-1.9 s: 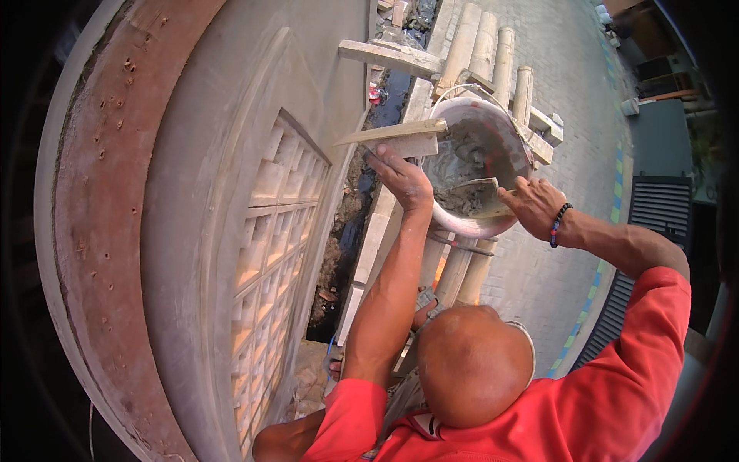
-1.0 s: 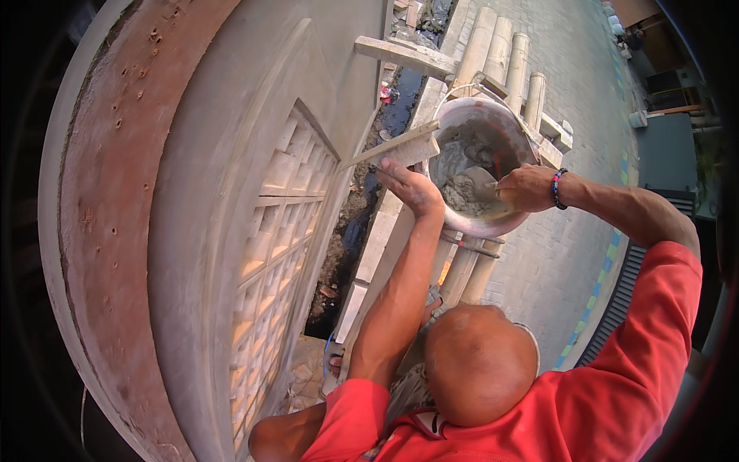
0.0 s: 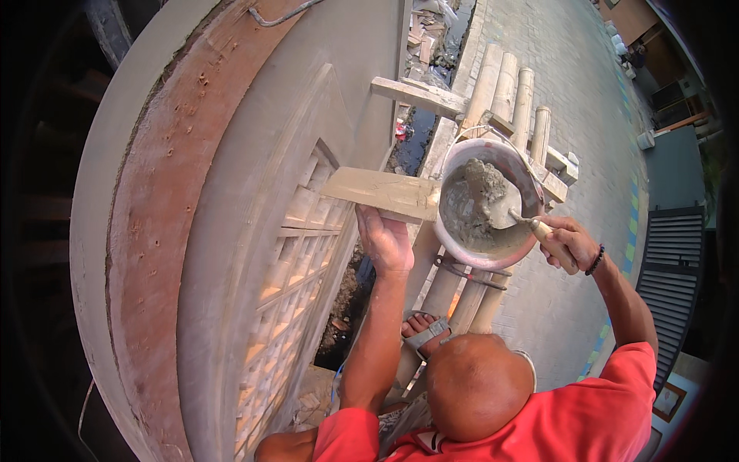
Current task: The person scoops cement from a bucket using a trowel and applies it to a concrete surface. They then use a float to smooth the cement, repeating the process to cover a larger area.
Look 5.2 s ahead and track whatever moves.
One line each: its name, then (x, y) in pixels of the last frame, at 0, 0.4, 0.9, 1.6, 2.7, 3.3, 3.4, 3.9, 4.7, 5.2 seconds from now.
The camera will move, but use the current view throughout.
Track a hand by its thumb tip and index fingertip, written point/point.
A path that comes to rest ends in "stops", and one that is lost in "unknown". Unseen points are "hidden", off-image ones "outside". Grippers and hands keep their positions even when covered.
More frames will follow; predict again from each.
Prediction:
rectangular plastering float: (383, 193) (434, 219) (432, 251) (382, 236) (412, 225) (407, 213) (374, 233) (354, 224) (210, 257) (143, 354)
metal trowel with wooden handle: (514, 215) (502, 189) (477, 226) (540, 196) (503, 165) (520, 199) (523, 205) stops
left hand: (359, 203)/(370, 182) (396, 217)/(427, 201) (380, 252)/(419, 231) (341, 225)/(374, 202) (385, 221)/(417, 199) (348, 246)/(383, 194) (327, 255)/(356, 204) (339, 251)/(322, 205) (301, 438)/(291, 419) outside/(159, 450)
right hand: (551, 238)/(531, 226) (504, 254)/(507, 216) (439, 259)/(455, 214) (539, 266)/(526, 240) (509, 204)/(512, 203) (475, 241)/(461, 219) (451, 242)/(424, 239) (419, 227)/(375, 261) (295, 298)/(247, 314) (144, 374)/(152, 342)

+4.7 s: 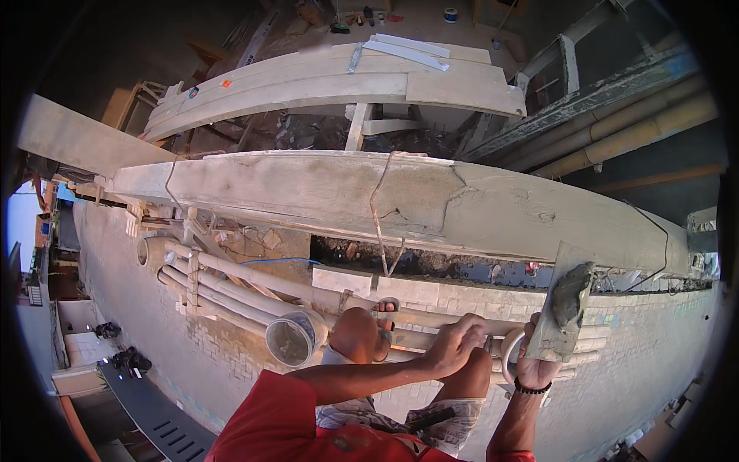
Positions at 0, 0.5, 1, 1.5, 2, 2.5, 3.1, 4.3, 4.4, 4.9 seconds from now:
rectangular plastering float: (562, 303) (502, 245) (449, 215) (444, 219) (453, 246) (475, 248) (463, 201) (482, 197) (505, 204) (592, 224)
left hand: (478, 332)/(483, 324) (340, 262)/(343, 200) (343, 250)/(371, 187) (342, 246)/(374, 192) (338, 248)/(373, 195) (341, 253)/(372, 197) (338, 255)/(369, 199) (332, 255)/(367, 196) stops
right hand: (562, 331)/(549, 315) (518, 271)/(508, 249) (449, 239)/(479, 211) (437, 252)/(463, 213) (443, 275)/(462, 243) (465, 281)/(486, 243) (457, 227)/(472, 195) (473, 222)/(490, 194) (495, 225)/(513, 202) (605, 237)/(616, 209)

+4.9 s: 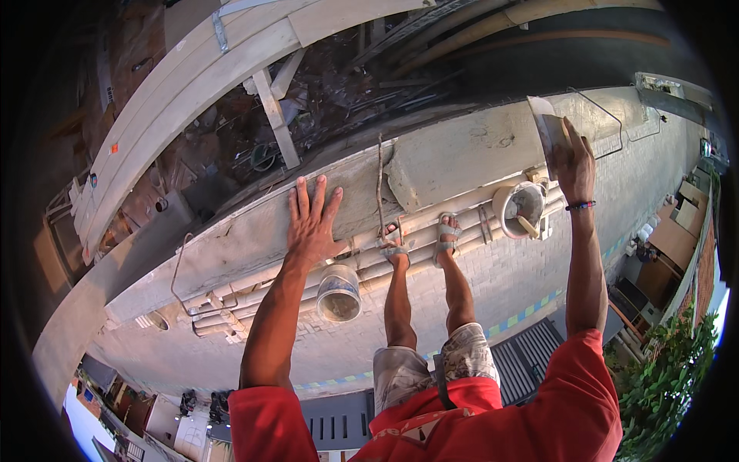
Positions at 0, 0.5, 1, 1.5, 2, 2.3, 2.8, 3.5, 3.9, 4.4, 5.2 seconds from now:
rectangular plastering float: (546, 134) (510, 83) (470, 103) (509, 141) (484, 139) (458, 92) (524, 108) (487, 132) (492, 134) (558, 131) (574, 129)
left hand: (340, 244)/(339, 188) (344, 243)/(342, 188) (345, 245)/(343, 188) (341, 239)/(336, 188) (339, 154)/(328, 157) (339, 154)/(328, 159) (339, 159)/(330, 162) (334, 162)/(326, 162) (334, 161)/(327, 161) (331, 162)/(323, 162) (323, 162)/(316, 163)
right hand: (561, 145)/(567, 117) (508, 62)/(501, 66) (477, 84)/(463, 84) (531, 147)/(522, 118) (501, 146)/(495, 122) (467, 94)/(469, 75) (539, 120)/(540, 90) (503, 152)/(511, 128) (497, 161)/(516, 136) (550, 132)/(567, 132) (571, 140)/(584, 132)

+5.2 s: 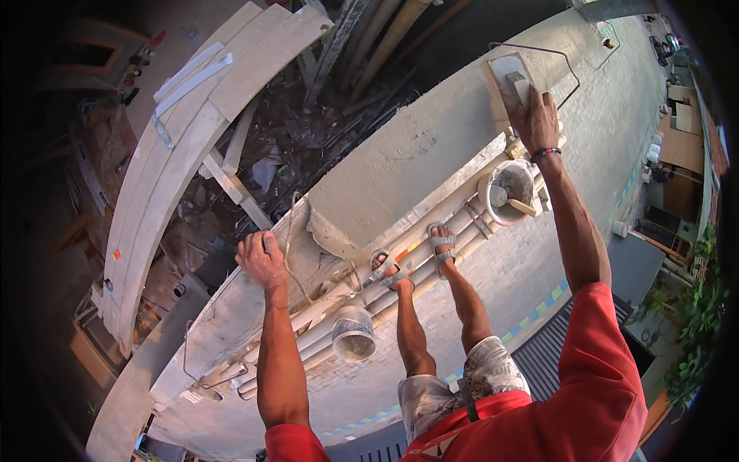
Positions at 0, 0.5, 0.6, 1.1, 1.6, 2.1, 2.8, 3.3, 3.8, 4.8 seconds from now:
rectangular plastering float: (514, 88) (506, 91) (477, 108) (428, 147) (416, 83) (416, 137) (468, 182) (435, 193) (430, 170) (409, 142)
right hand: (515, 102)/(528, 85) (515, 97)/(522, 81) (488, 116)/(495, 95) (454, 137)/(448, 119) (411, 53)/(413, 64) (436, 121)/(419, 120) (470, 194)/(474, 173) (446, 217)/(458, 200) (457, 190)/(457, 167) (430, 168)/(438, 145)

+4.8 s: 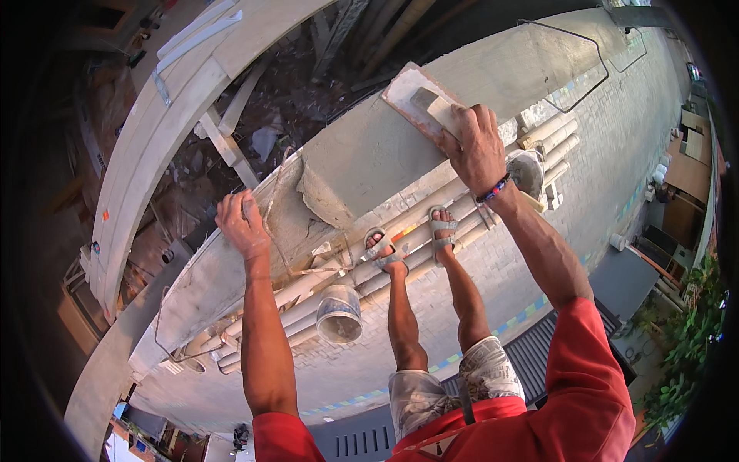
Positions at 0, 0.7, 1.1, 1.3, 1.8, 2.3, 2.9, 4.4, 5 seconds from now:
rectangular plastering float: (425, 106) (543, 76) (357, 165) (408, 147) (519, 75) (418, 162) (439, 188) (483, 168) (337, 180)
left hand: (250, 195)/(249, 190) (251, 194)/(250, 189) (251, 195)/(251, 190) (252, 196)/(250, 190) (250, 196)/(249, 193) (256, 192)/(255, 188) (234, 226)/(210, 217) (233, 239)/(215, 230) (233, 240)/(215, 230)
right hand: (445, 137)/(457, 113) (550, 84)/(563, 77) (389, 182)/(400, 152) (439, 166)/(449, 135) (534, 83)/(542, 73) (442, 175)/(432, 159) (468, 205)/(453, 194) (474, 193)/(496, 169) (346, 207)/(352, 173)

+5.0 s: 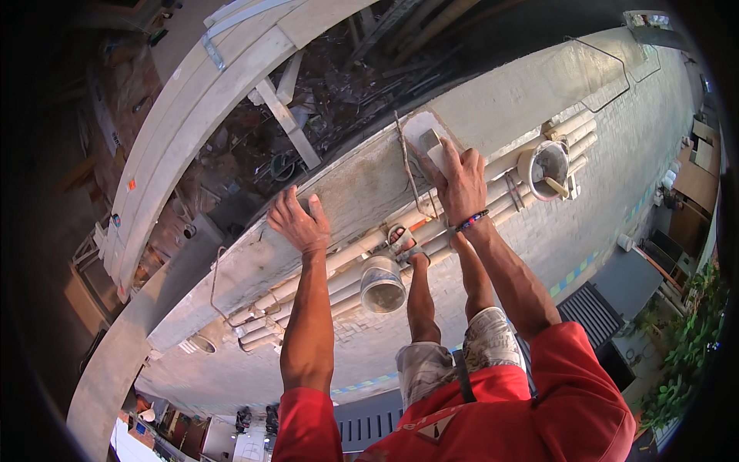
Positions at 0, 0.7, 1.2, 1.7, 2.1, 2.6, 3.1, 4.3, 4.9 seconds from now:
rectangular plastering float: (430, 144) (524, 106) (432, 128) (580, 83) (460, 120) (593, 75) (546, 39) (509, 206) (503, 218)
right hand: (435, 169)/(445, 140) (516, 124)/(535, 106) (439, 155)/(449, 127) (572, 90)/(589, 82) (471, 143)/(479, 113) (592, 80)/(602, 73) (560, 25)/(550, 26) (525, 221)/(510, 199) (517, 230)/(500, 215)

